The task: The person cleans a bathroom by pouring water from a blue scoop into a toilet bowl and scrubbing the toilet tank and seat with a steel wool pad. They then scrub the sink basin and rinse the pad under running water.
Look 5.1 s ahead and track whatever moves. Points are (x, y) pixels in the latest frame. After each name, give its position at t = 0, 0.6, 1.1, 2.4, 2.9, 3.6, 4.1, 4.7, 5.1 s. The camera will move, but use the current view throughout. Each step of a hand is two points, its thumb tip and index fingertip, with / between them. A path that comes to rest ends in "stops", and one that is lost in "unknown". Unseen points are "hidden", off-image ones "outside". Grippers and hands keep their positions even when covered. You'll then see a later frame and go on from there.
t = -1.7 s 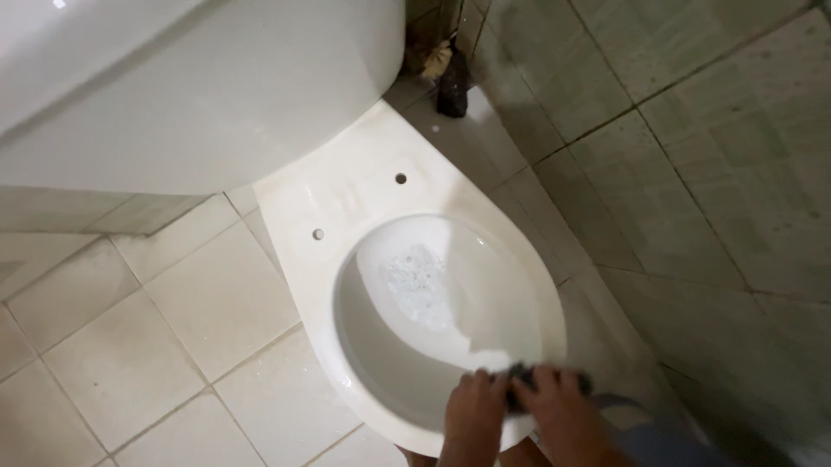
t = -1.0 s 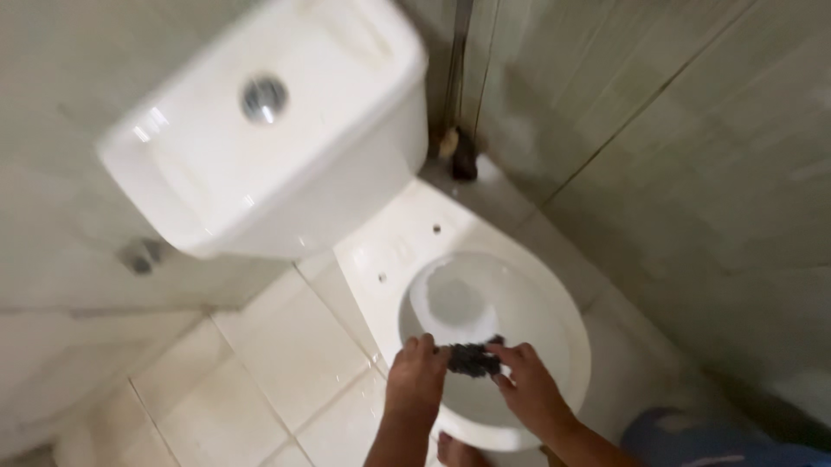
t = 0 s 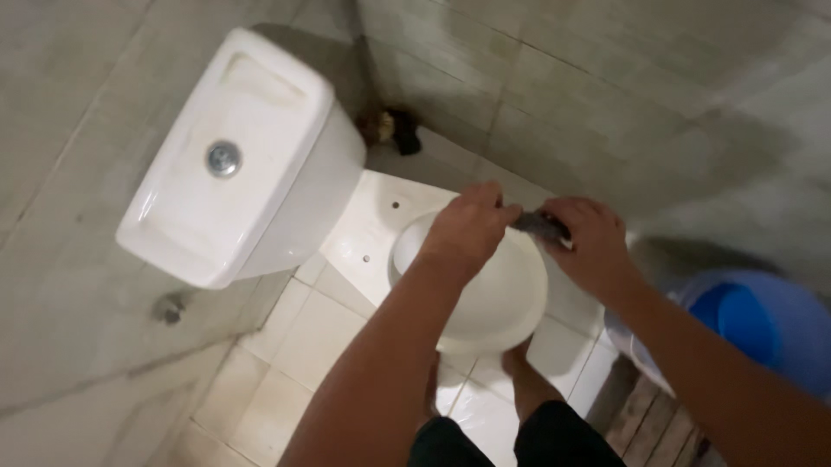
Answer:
steel wool pad: (536, 224) (623, 390) outside outside outside outside outside outside outside
left hand: (492, 227)/(515, 211) (574, 379)/(606, 368) outside unknown
right hand: (543, 236)/(544, 209) (628, 407)/(638, 382) outside outside outside outside outside outside outside

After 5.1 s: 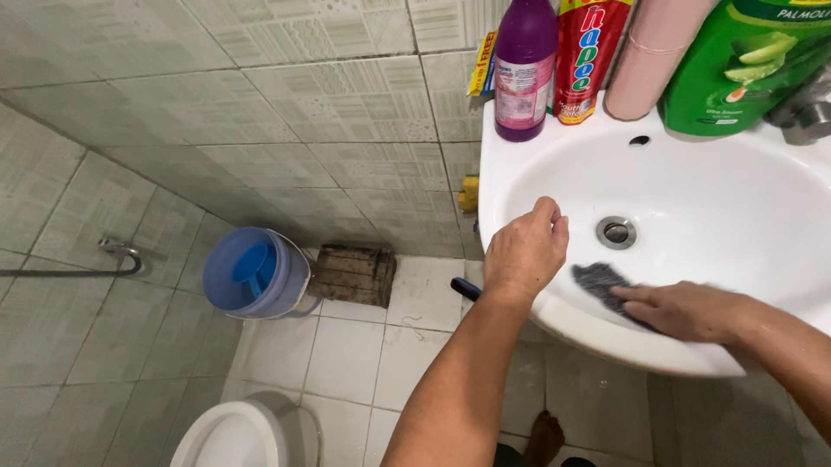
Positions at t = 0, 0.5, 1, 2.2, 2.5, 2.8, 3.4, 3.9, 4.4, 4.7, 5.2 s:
steel wool pad: (610, 289) (578, 289) (605, 290) (585, 273) (584, 273) (581, 273) (570, 267) (658, 295) (623, 288) (620, 294) (782, 272)
left hand: (562, 221)/(551, 221) (561, 214)/(548, 218) (574, 226)/(571, 232) (582, 217)/(580, 223) (581, 217)/(581, 220) (584, 212)/(583, 220) (581, 214)/(578, 220) (592, 229)/(579, 235) (590, 222)/(580, 229) stops
right hand: (628, 305)/(615, 290) (605, 303)/(590, 296) (628, 297)/(621, 298) (592, 270)/(593, 275) (593, 270)/(594, 276) (591, 273)/(593, 281) (587, 279)/(583, 282) (661, 295)/(673, 311) (628, 298)/(617, 282) (646, 303)/(635, 303) (751, 290)/(748, 279)

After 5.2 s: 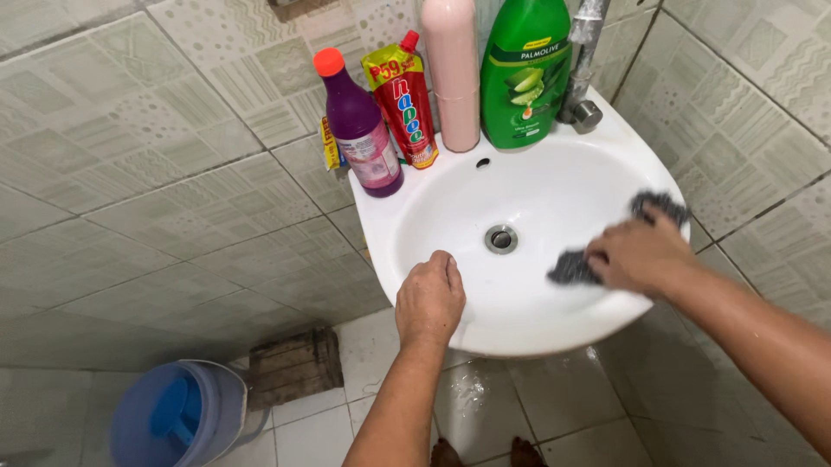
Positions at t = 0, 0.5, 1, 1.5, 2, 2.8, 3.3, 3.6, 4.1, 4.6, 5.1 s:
steel wool pad: (610, 243) (528, 317) (566, 307) (523, 300) (476, 276) (416, 246) (501, 289) (436, 255) (573, 208) (497, 297) (503, 309)
left hand: (451, 262)/(447, 267) (455, 262)/(455, 263) (462, 263)/(458, 266) (463, 260)/(456, 266) (447, 252)/(437, 239) (449, 251)/(432, 235) (467, 268)/(459, 281) (466, 267)/(452, 257) (472, 275)/(460, 288) (471, 261)/(461, 272) (533, 337)/(495, 326)
right hand: (595, 265)/(594, 256) (485, 350)/(479, 306) (560, 334)/(543, 297) (502, 308)/(500, 303) (452, 300)/(459, 302) (461, 293)/(458, 288) (522, 301)/(502, 286) (467, 282)/(448, 259) (588, 246)/(560, 228) (501, 299)/(493, 293) (548, 278)/(553, 275)

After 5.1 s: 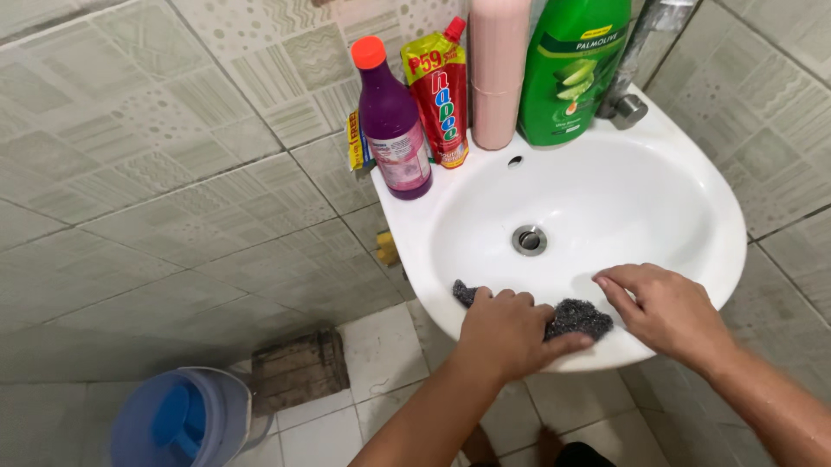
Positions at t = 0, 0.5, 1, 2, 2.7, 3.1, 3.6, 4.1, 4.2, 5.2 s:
steel wool pad: (552, 315) (471, 295) (422, 227) (579, 317) (554, 337) (495, 347) outside outside outside outside
left hand: (591, 347)/(539, 332) (502, 333)/(479, 287) (432, 247)/(396, 232) (586, 372)/(570, 337) (581, 376)/(572, 334) (503, 372)/(501, 343) outside outside outside outside
right hand: (600, 282)/(602, 279) (594, 284)/(594, 289) (593, 282)/(597, 287) (610, 256)/(591, 265) (592, 264)/(578, 277) (598, 266)/(588, 274) (362, 415)/(359, 402) outside outside (28, 439)/(11, 456)

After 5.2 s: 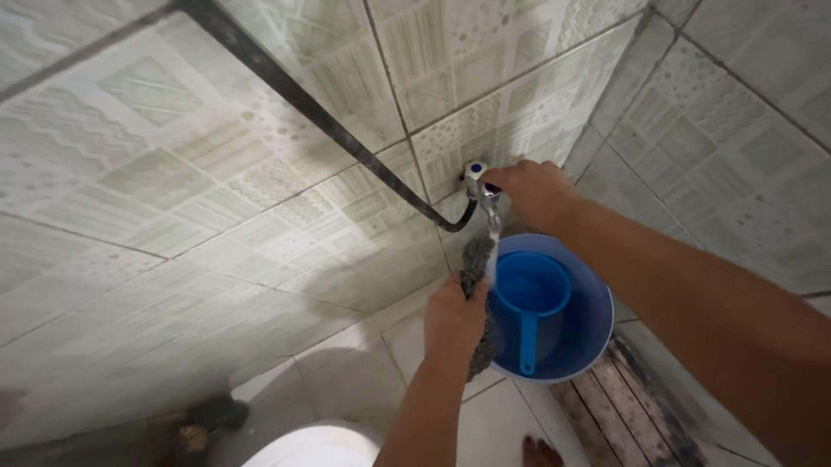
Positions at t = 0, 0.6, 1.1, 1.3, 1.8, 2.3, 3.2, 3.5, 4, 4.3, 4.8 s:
steel wool pad: (478, 298) (473, 326) (434, 339) (429, 338) (435, 331) (447, 340) outside outside outside outside outside
blue water scoop: (531, 288) (531, 288) (532, 272) (514, 275) (506, 301) (531, 347) outside outside outside outside outside
chrome tap lever with blue dot: (500, 187) (512, 140) stops
left hand: (486, 278)/(472, 282) (476, 304)/(465, 307) (431, 325)/(429, 327) (426, 324)/(424, 328) (440, 324)/(433, 327) (450, 348)/(442, 343) outside outside outside outside outside
right hand: (517, 200)/(490, 185) (505, 252)/(506, 258) (518, 319)/(531, 315) (520, 318)/(520, 317) (547, 320)/(550, 339) (602, 387)/(600, 435) outside outside outside outside outside

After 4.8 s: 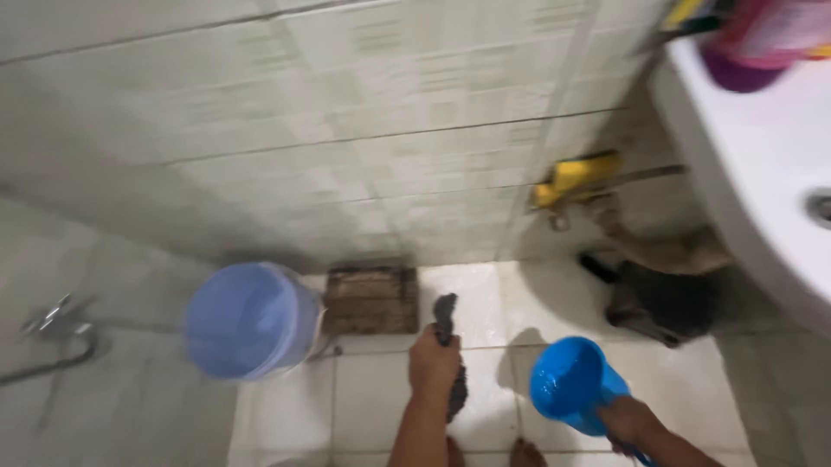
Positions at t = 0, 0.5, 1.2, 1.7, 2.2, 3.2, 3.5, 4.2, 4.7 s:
steel wool pad: (449, 348) (350, 392) (187, 453) (234, 394) (247, 406) (238, 433) (250, 457) outside outside
blue water scoop: (574, 383) (470, 369) (379, 307) (265, 283) (257, 281) (301, 316) (408, 342) (460, 446) (609, 390)
left hand: (457, 338)/(443, 332) (352, 386)/(346, 378) (181, 442)/(174, 440) (245, 402)/(238, 402) (257, 402)/(250, 403) (251, 446)/(233, 443) (254, 459)/(245, 456) outside outside
right hand: (592, 403)/(612, 441) (476, 409)/(482, 416) (404, 330)/(415, 337) (301, 296)/(306, 286) (278, 304)/(284, 306) (347, 309)/(358, 323) (440, 345)/(463, 353) (507, 446)/(534, 466) (653, 440)/(674, 453)

